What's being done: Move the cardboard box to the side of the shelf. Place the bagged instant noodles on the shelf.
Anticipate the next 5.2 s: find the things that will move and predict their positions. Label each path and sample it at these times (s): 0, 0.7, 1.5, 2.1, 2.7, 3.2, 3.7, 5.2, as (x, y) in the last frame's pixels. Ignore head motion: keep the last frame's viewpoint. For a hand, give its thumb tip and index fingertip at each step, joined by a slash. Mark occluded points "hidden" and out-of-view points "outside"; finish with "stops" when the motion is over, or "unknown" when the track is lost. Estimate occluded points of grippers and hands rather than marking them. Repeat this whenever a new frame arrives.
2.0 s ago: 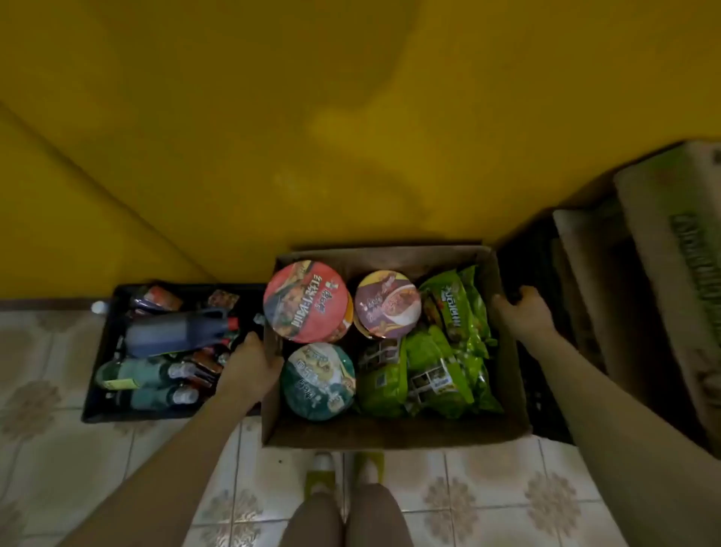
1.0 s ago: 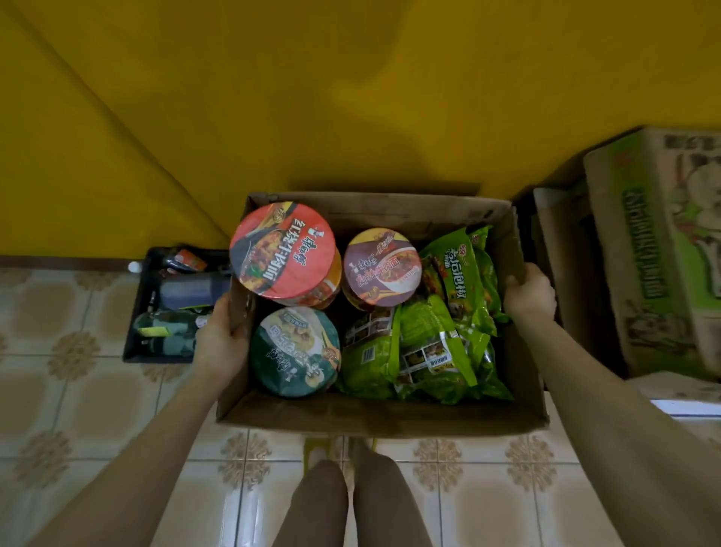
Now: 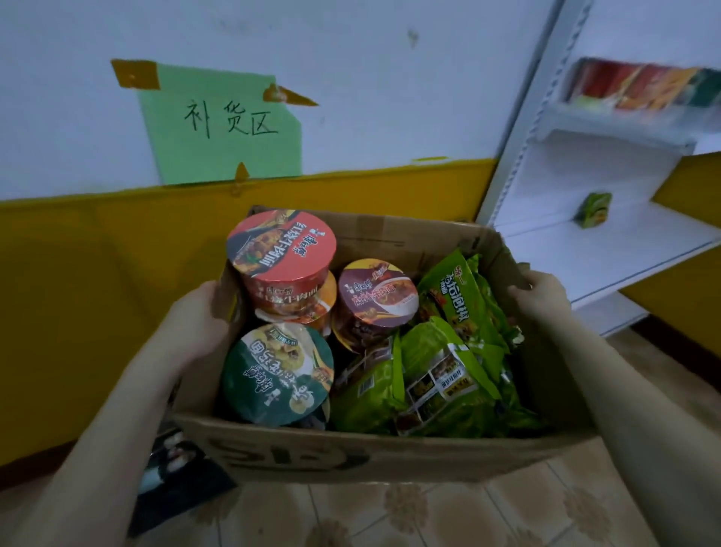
open cardboard box: (381, 350) (720, 395) outside outside outside outside outside outside
green instant noodle bag: (367, 386) (367, 386) (367, 386) (367, 386) (367, 386) (367, 386) (367, 386) (711, 354)
green instant noodle bag: (443, 380) (443, 380) (443, 380) (443, 380) (443, 380) (443, 380) (443, 380) outside
left hand: (221, 321)/(225, 290) (558, 311)/(556, 280) (702, 276)/(695, 268) outside outside outside (699, 309)/(696, 305) (720, 363)/(711, 357)
right hand: (513, 289)/(511, 280) outside outside outside outside outside outside outside

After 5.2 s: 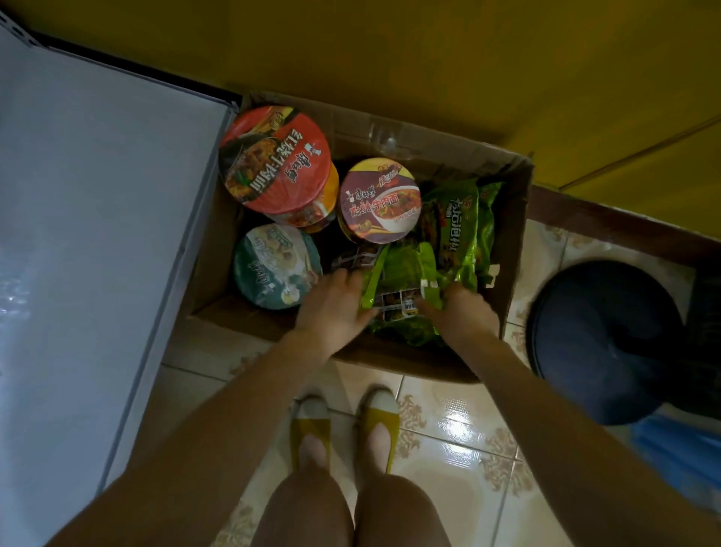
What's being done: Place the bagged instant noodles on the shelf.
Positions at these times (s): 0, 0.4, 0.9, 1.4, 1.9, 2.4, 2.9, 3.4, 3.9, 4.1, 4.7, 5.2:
green instant noodle bag: (403, 286) (400, 286) (414, 290) (430, 298) hidden hidden hidden hidden hidden hidden hidden hidden
left hand: (377, 304)/(360, 270) (356, 285)/(362, 290) (376, 312)/(352, 273) (320, 295)/(328, 277) unknown
right hand: (417, 296)/(441, 299) (420, 297)/(425, 295) (437, 294)/(443, 295) (481, 288)/(471, 271) unknown

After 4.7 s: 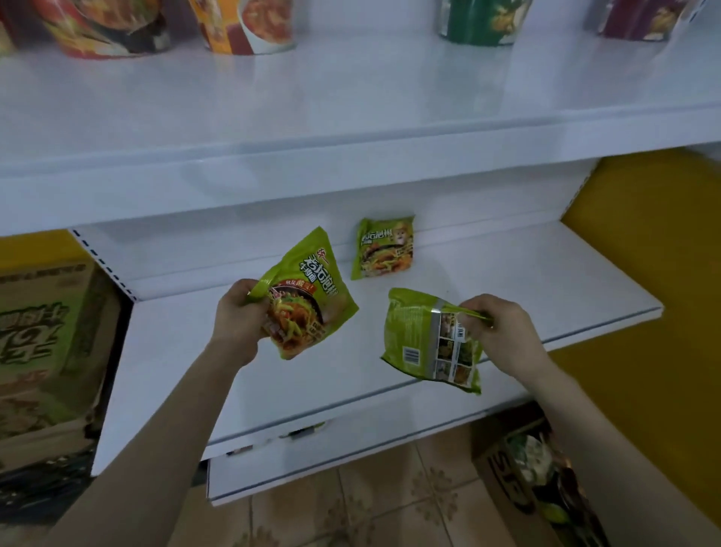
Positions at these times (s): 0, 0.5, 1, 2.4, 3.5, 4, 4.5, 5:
green instant noodle bag: (304, 295) (347, 279) (337, 296) (324, 254) stops
green instant noodle bag: (434, 341) (449, 318) (427, 306) (402, 296) (389, 301) (439, 254) (420, 229) (420, 225)
left hand: (262, 306)/(271, 294) (328, 308)/(324, 284) (328, 296)/(325, 309) (354, 278)/(353, 302) (399, 316)/(370, 299) (414, 332)/(392, 315) (421, 327)/(391, 321) (419, 327)/(392, 324)
right hand: (462, 312)/(457, 312) (487, 290)/(483, 290) (460, 283)/(456, 282) (438, 283)/(435, 282) (423, 280)/(426, 283) (460, 237)/(454, 235) (455, 215)/(445, 212) (443, 225)/(452, 202)

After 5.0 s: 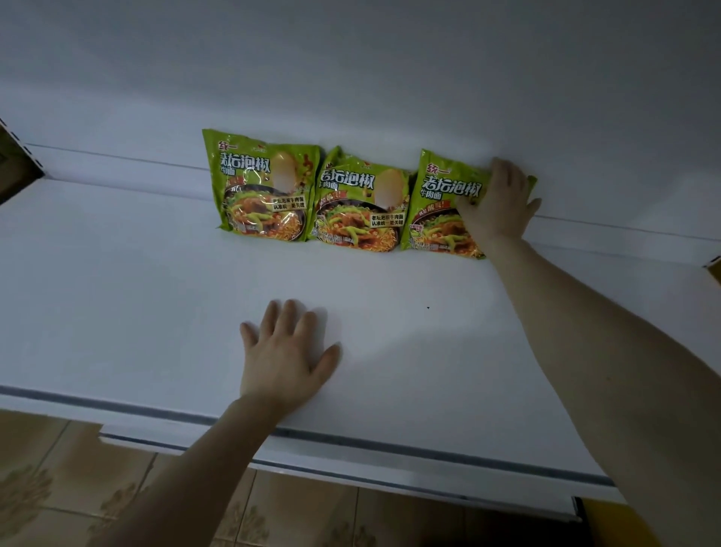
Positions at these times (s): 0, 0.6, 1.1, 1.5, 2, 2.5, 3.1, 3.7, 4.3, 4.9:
green instant noodle bag: hidden outside outside outside outside outside outside outside outside (195, 231)
green instant noodle bag: hidden outside outside outside outside outside outside outside (272, 405) (341, 344)
left hand: (335, 344)/(311, 322) (434, 452)/(415, 431) outside outside outside outside outside outside outside (134, 272)/(161, 240)
right hand: (463, 197)/(494, 162) (595, 383)/(602, 367) outside outside outside outside outside outside (339, 405)/(346, 397) (406, 352)/(403, 354)

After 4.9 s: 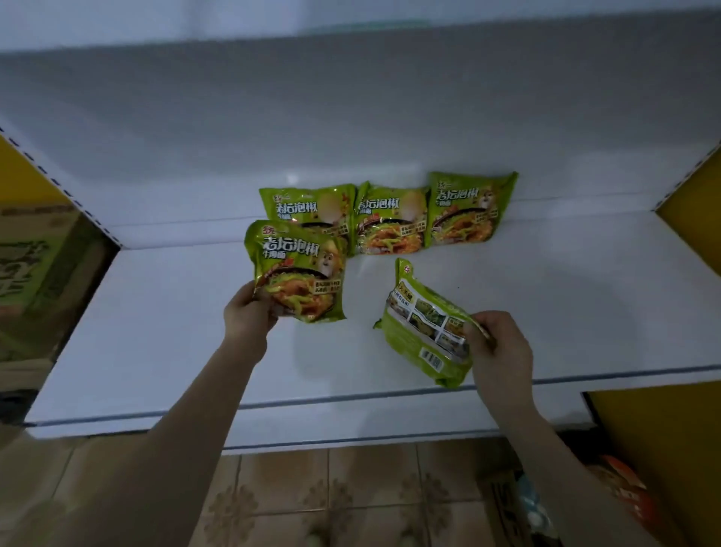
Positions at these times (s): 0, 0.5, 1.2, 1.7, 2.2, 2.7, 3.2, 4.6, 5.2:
green instant noodle bag: (299, 272) (315, 237) (313, 237) (299, 235) (310, 238) (313, 238) stops
green instant noodle bag: (428, 325) (383, 330) (368, 317) (364, 313) (365, 313) (362, 311) (374, 303) (401, 281) (398, 237)
left hand: (267, 309)/(275, 282) (291, 268)/(295, 249) (308, 248)/(295, 244) (285, 249)/(281, 244) (305, 257)/(286, 243) (309, 259)/(289, 254) (337, 266)/(353, 302) (379, 297)/(373, 275) (396, 329)/(373, 301)
right hand: (471, 321)/(468, 323) (421, 328)/(416, 325) (405, 313)/(399, 309) (400, 305)/(393, 303) (403, 305)/(395, 303) (399, 299)/(393, 298) (411, 300)/(405, 292) (422, 287)/(432, 240) (410, 233)/(412, 201)

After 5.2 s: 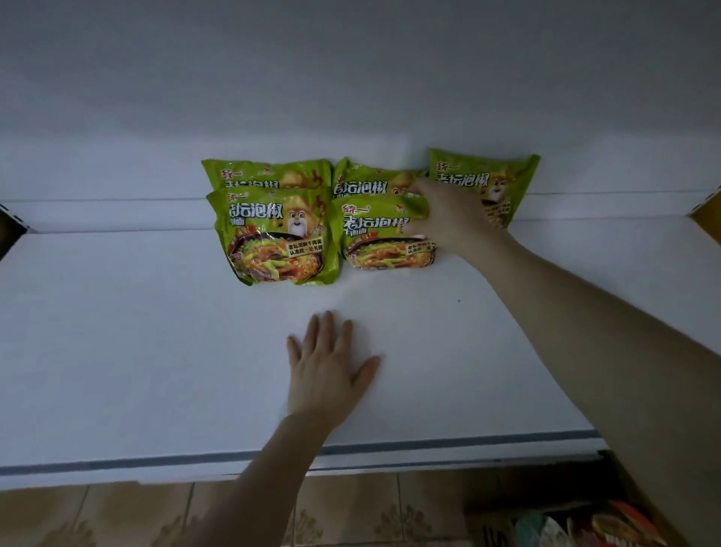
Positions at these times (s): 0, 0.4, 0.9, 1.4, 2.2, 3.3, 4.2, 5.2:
left hand: (376, 357)/(348, 315) (375, 356)/(348, 314) (376, 355)/(349, 312) (389, 363)/(370, 352) outside outside outside outside
right hand: (399, 226)/(404, 185) (389, 210)/(393, 174) (390, 207)/(394, 175) (464, 224)/(467, 209) outside outside outside outside

